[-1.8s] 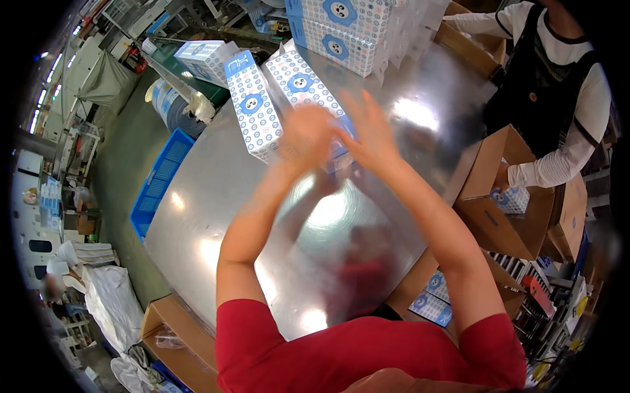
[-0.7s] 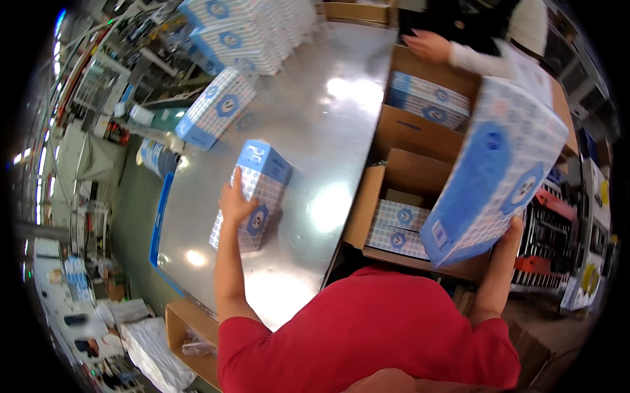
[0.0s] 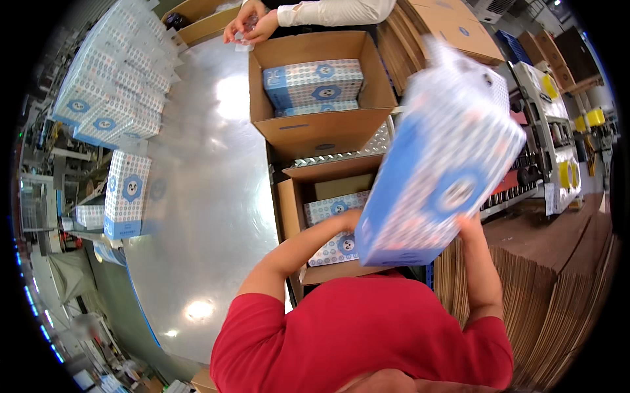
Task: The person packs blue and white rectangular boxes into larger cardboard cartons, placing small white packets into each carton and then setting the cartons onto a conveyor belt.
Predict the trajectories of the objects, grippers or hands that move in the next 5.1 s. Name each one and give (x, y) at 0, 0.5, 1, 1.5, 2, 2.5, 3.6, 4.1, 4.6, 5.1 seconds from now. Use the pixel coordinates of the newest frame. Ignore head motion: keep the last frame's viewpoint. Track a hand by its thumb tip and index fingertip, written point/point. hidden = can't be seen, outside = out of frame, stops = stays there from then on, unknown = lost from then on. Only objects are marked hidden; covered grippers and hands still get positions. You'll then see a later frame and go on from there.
blue and white patterned box: (443, 172) (354, 197) (348, 174) hidden hidden hidden hidden hidden hidden hidden
blue and white patterned box: (337, 246) (373, 247) (366, 196) hidden hidden hidden hidden hidden hidden hidden
folded white paper: hidden hidden hidden outside (282, 376) outside (275, 369) (292, 378) stops
clear water bottle with beige lid: hidden hidden hidden outside (266, 380) (269, 365) outside (251, 381) outside outside
left hand: (363, 240)/(367, 223) (336, 236)/(332, 217) (333, 345)/(324, 345) outside (275, 376)/(272, 372) outside (288, 374)/(285, 369) (281, 383)/(285, 382) (225, 370)/(228, 368) (247, 369)/(248, 363)
right hand: (448, 209)/(445, 185) (347, 208)/(333, 190) (359, 189)/(342, 175) (264, 366)/(253, 368) (270, 378)/(263, 374) (272, 370)/(263, 360) outside (261, 390)/(245, 380) outside/(225, 391) outside/(225, 390)

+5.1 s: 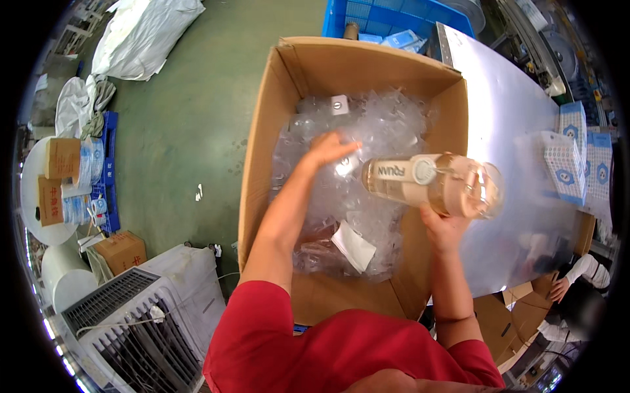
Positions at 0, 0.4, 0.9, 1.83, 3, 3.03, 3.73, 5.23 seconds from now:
clear water bottle with beige lid: (428, 183) (326, 87) (326, 87) (312, 128) (337, 88) stops
brown drink in a clear plastic bag: (315, 239) (320, 245) (327, 253) (357, 150) (305, 117) stops
bunch of small clear packets: hidden hidden hidden hidden (326, 194) (326, 193) (323, 207) (472, 202)
left hand: (359, 148)/(347, 142) (370, 185)/(358, 155) (362, 170)/(350, 148) (320, 161)/(318, 133) (313, 181)/(287, 176) (312, 183)/(289, 179) (322, 194)/(310, 189) (349, 188)/(336, 180)
right hand: (416, 207)/(455, 167) (344, 90)/(367, 78) (325, 247)/(315, 233) (374, 127)/(355, 133) (359, 151)/(379, 150) (354, 162)/(375, 158) (331, 204)/(343, 193) (501, 190)/(509, 167)

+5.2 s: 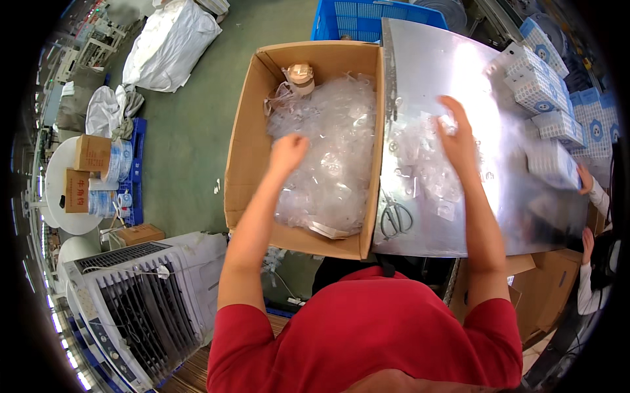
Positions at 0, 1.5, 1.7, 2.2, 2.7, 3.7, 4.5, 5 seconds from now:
bunch of small clear packets: hidden (290, 142) (300, 126) (434, 144) (425, 153) (425, 153) (425, 153) hidden
bunch of small clear packets: hidden hidden hidden hidden hidden (310, 202) (297, 119) (421, 130)
left hand: (309, 142)/(303, 141) (271, 138)/(285, 140) (280, 115)/(298, 116) (433, 117)/(425, 114) (387, 139)/(380, 128) (299, 177)/(294, 188) (289, 105)/(298, 107) (423, 99)/(424, 96)
right hand: (430, 123)/(433, 103) (286, 143)/(304, 135) (305, 124)/(325, 112) (454, 132)/(458, 128) (467, 158)/(478, 132) (310, 185)/(334, 176) (292, 121)/(304, 111) (427, 119)/(443, 104)

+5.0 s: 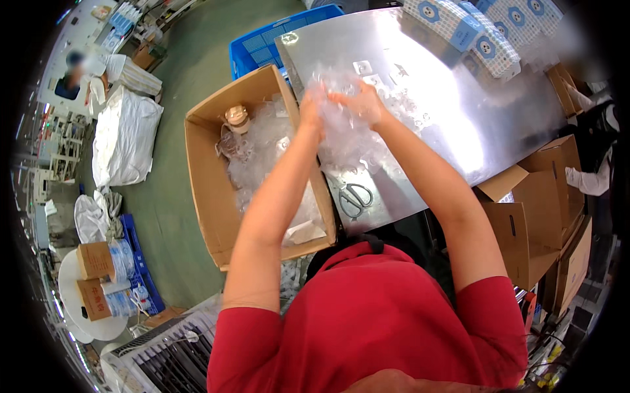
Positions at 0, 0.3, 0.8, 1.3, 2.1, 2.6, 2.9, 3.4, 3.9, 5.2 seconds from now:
bunch of small clear packets: (338, 110) (339, 127) (349, 122) (359, 129) stops
blue and white patterned box: (489, 44) (489, 44) (489, 44) (526, 48) (377, 25) (331, 49) (328, 53) stops
metal scissors: (352, 197) (352, 197) (352, 197) (352, 197) (352, 197) (352, 197) (352, 197) (352, 197) (357, 189) (299, 39)
left hand: (321, 84)/(325, 82) (330, 120)/(319, 114) (315, 147)/(314, 143) (314, 173)/(311, 172) (324, 121)/(314, 101) (374, 162)/(373, 137) (376, 224)/(378, 211) (368, 228)/(372, 214) (351, 201)/(350, 195) (326, 62)/(320, 46)
right hand: (331, 97)/(344, 78) (341, 130)/(347, 97) (375, 129)/(365, 98) (474, 65)/(481, 43) (387, 47)/(367, 25) (359, 54)/(339, 35) (433, 149)/(428, 139) (389, 196)/(373, 193) (384, 225)/(369, 230) (399, 167)/(410, 128)

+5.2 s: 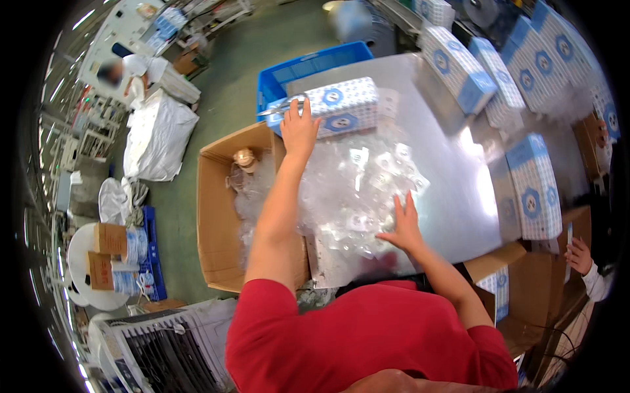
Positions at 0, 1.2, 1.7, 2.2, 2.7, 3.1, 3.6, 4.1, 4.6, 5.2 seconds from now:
metal scissors: (285, 106) (334, 113) stops
blue and white patterned box: (458, 67) (485, 219) (491, 201) (502, 183) (507, 183) (507, 183) (507, 183) (507, 183) (507, 183) (500, 189)
small clear packet: hidden hidden hidden (400, 175) (479, 222) (514, 277) (494, 281) hidden hidden hidden
small clear packet: hidden hidden hidden hidden hidden hidden hidden (384, 147) (487, 254) hidden
left hand: (318, 124)/(312, 109) (508, 129)/(513, 99) (462, 78)/(458, 65) (392, 182)/(403, 169) (480, 206)/(482, 200) (517, 265)/(511, 266) (497, 272)/(502, 273) (387, 157)/(391, 148) (481, 247)/(483, 246) (512, 133)/(515, 103)
right hand: (379, 232)/(397, 195) (500, 241)/(507, 215) (513, 222)/(513, 192) (506, 203)/(518, 176) (494, 239)/(499, 222) (519, 285)/(519, 277) (491, 287)/(492, 283) (478, 294)/(483, 288) (518, 267)/(521, 261) (502, 209)/(510, 176)

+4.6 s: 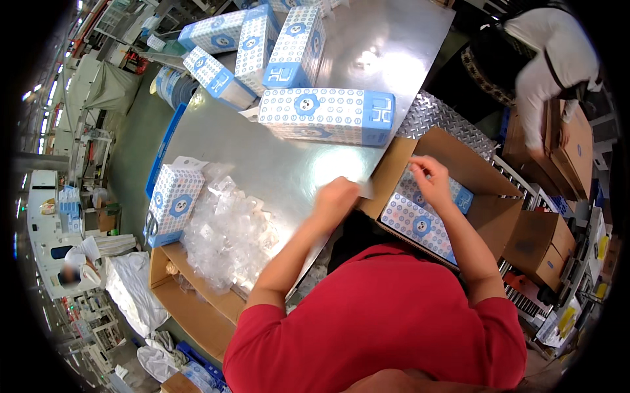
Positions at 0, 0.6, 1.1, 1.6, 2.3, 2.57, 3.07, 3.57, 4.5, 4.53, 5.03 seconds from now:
blue and white patterned box: (327, 116) (325, 125) (514, 178) (528, 256) (455, 181) (462, 186) (462, 186) hidden hidden hidden hidden
blue and white patterned box: (296, 47) (300, 50) (312, 86) (491, 185) (474, 213) (474, 213) (474, 213) hidden hidden hidden hidden
brown cardboard carton: (441, 201) (441, 201) (441, 201) (441, 201) (441, 201) (454, 215) (470, 223) (477, 226) (564, 260) (564, 259) (562, 268)
left hand: (349, 191)/(350, 189) (298, 67)/(279, 41) (297, 99)/(328, 67) (467, 189)/(491, 158) (412, 173)/(419, 152) (422, 178)/(422, 157) (430, 237)/(455, 215) (445, 229)/(465, 215) (545, 232)/(542, 215) (544, 233)/(541, 218) (412, 248)/(408, 242)
right hand: (412, 169)/(410, 160) (341, 139)/(317, 108) (519, 247)/(530, 208) (529, 271)/(530, 250) (475, 218)/(494, 194) (470, 234)/(491, 216) (460, 288)/(466, 249) (490, 238)/(507, 245) (522, 275)/(529, 270) (519, 284)/(526, 279) unknown

